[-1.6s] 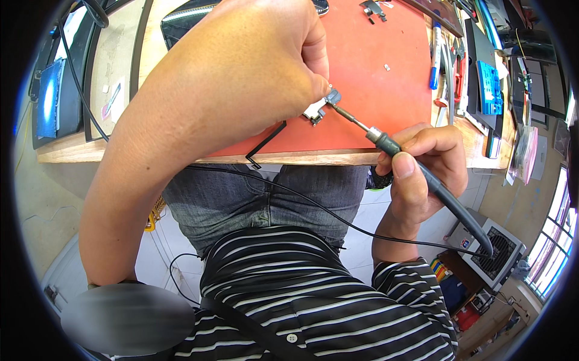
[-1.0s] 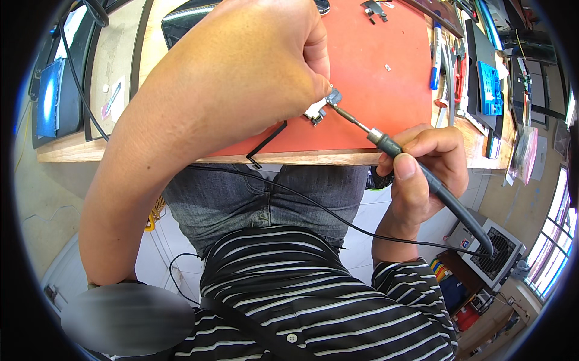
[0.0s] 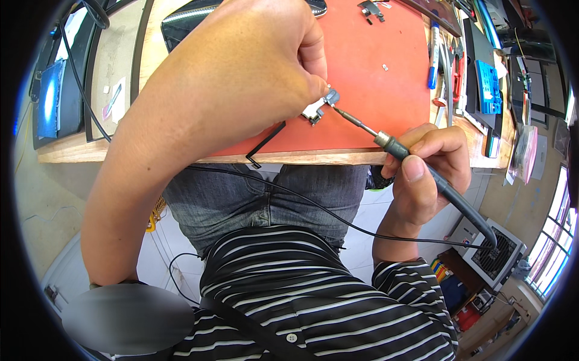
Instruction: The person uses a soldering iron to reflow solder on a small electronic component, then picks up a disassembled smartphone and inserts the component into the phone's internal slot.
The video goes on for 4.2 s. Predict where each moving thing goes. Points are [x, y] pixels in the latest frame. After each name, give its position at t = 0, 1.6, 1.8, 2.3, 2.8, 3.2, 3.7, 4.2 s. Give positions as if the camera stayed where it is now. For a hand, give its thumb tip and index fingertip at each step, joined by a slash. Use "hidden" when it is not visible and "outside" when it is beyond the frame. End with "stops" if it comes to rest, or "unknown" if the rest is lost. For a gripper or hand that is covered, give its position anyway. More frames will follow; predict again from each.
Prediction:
soldering iron with dark gray handle: [398, 151] [418, 154] [419, 152] [433, 137] [422, 124] [418, 131] [404, 137] [400, 138]
small earpiece speaker with flex cable: [313, 109] [313, 104] [310, 101] [310, 101] [312, 102] [334, 101] [330, 93] [329, 94]
left hand: [320, 87]/[312, 86] [288, 136]/[317, 111] [297, 150]/[319, 137] [305, 140]/[298, 123] [309, 136]/[296, 115] [294, 110]/[318, 89] [292, 141]/[330, 113] [294, 136]/[327, 110]
right hand: [410, 156]/[420, 148] [436, 163]/[440, 153] [438, 159]/[440, 149] [442, 141]/[445, 131] [423, 125]/[437, 123] [425, 129]/[434, 129] [402, 133]/[418, 135] [399, 131]/[416, 135]

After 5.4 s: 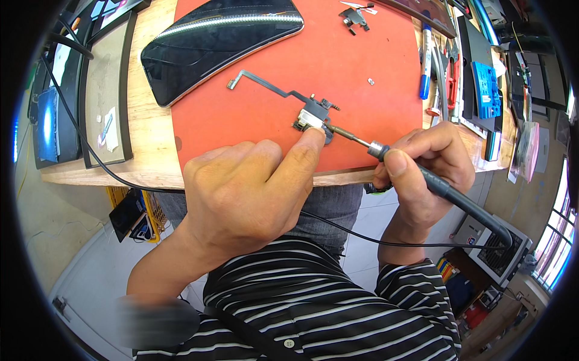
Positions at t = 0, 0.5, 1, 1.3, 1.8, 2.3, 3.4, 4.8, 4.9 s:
left hand: [282, 155]/[309, 132] [282, 154]/[308, 132] [282, 154]/[307, 133] [281, 154]/[308, 133] [291, 161]/[311, 130] [294, 162]/[309, 129] [296, 160]/[309, 129] [292, 152]/[308, 133] [292, 152]/[310, 133]

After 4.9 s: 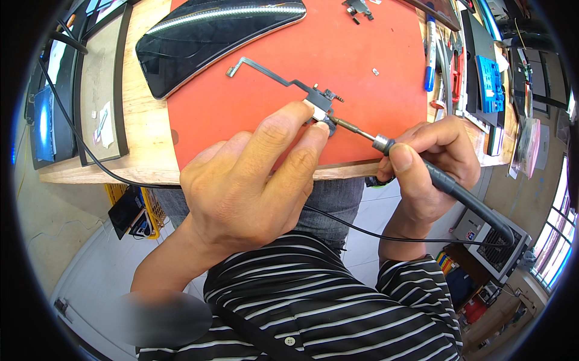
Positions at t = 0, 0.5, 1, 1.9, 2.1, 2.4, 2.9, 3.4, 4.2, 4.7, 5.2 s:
soldering iron with dark gray handle: [391, 147] [391, 146] [390, 145] [393, 146] [392, 146] [392, 146] [393, 147] [393, 147] [394, 146] [397, 146] [409, 149]
left hand: [293, 145]/[312, 125] [291, 147]/[312, 124] [293, 146]/[311, 124] [290, 149]/[313, 124] [290, 158]/[316, 133] [290, 158]/[317, 132] [289, 159]/[316, 133] [289, 159]/[316, 132] [289, 158]/[316, 132] [289, 159]/[316, 132] [209, 127]/[197, 119]

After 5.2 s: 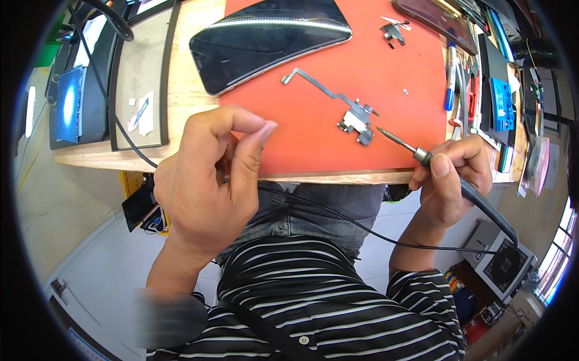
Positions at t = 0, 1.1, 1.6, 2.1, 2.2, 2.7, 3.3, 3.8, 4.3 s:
soldering iron with dark gray handle: [430, 161] [380, 144] [379, 142] [380, 143] [379, 142] [380, 144] [379, 143] [385, 145] [379, 140]
left hand: [258, 127]/[250, 118] [249, 122]/[249, 109] [241, 134]/[243, 115] [240, 124]/[242, 108] [238, 125]/[241, 112] [234, 128]/[235, 115] unknown
right hand: [439, 151]/[445, 159] [374, 138]/[395, 144] [375, 137]/[395, 142] [376, 136]/[396, 141] [377, 136]/[396, 141] [377, 137]/[397, 140] [375, 137]/[395, 141] [385, 139]/[404, 143] [378, 133]/[397, 135]

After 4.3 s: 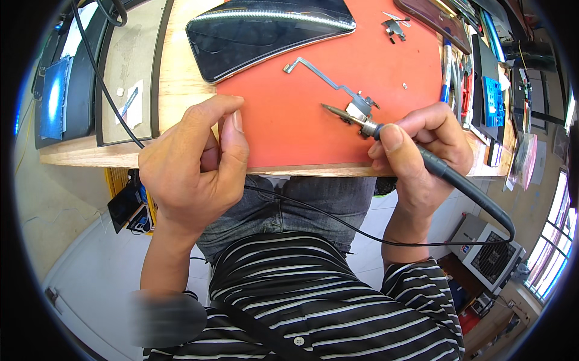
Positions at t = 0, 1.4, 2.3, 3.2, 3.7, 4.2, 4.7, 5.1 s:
soldering iron with dark gray handle: [380, 133] [428, 160] [416, 157] [411, 158] [414, 153] stops
left hand: [227, 117]/[234, 104] [319, 157]/[338, 136] [322, 162]/[351, 136] [326, 168]/[351, 137] [325, 164]/[352, 133] stops
right hand: [379, 126]/[397, 128] [443, 146]/[445, 161] [410, 150]/[433, 157] [407, 150]/[429, 157] [412, 145]/[433, 151] [410, 145]/[431, 151] [411, 145]/[432, 151] [417, 142]/[435, 152]

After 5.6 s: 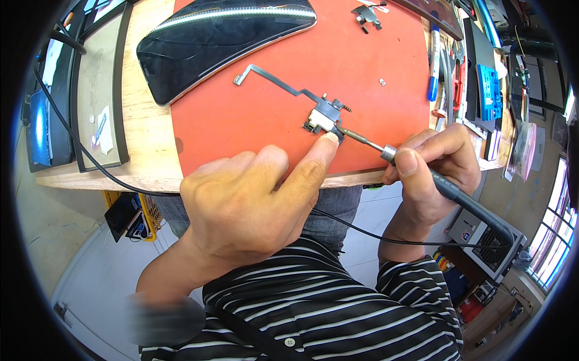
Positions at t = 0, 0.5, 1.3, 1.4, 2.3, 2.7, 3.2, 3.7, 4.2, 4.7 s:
soldering iron with dark gray handle: [396, 157] [397, 156] [396, 156] [397, 157] [398, 156] [398, 156] [398, 157] [404, 156] [454, 182] hidden
left hand: [299, 171]/[324, 139] [298, 167]/[325, 138] [300, 163]/[324, 136] [299, 163]/[324, 135] [300, 163]/[324, 135] [300, 163]/[324, 135] [300, 164]/[322, 136] [299, 164]/[324, 134] [318, 187]/[317, 167] [283, 319]/[309, 271]
right hand: [402, 142]/[422, 155] [402, 142]/[423, 155] [399, 144]/[421, 155] [396, 147]/[419, 153] [402, 141]/[423, 154] [402, 141]/[424, 154] [403, 141]/[423, 154] [410, 140]/[428, 153] [426, 166]/[455, 158] unknown

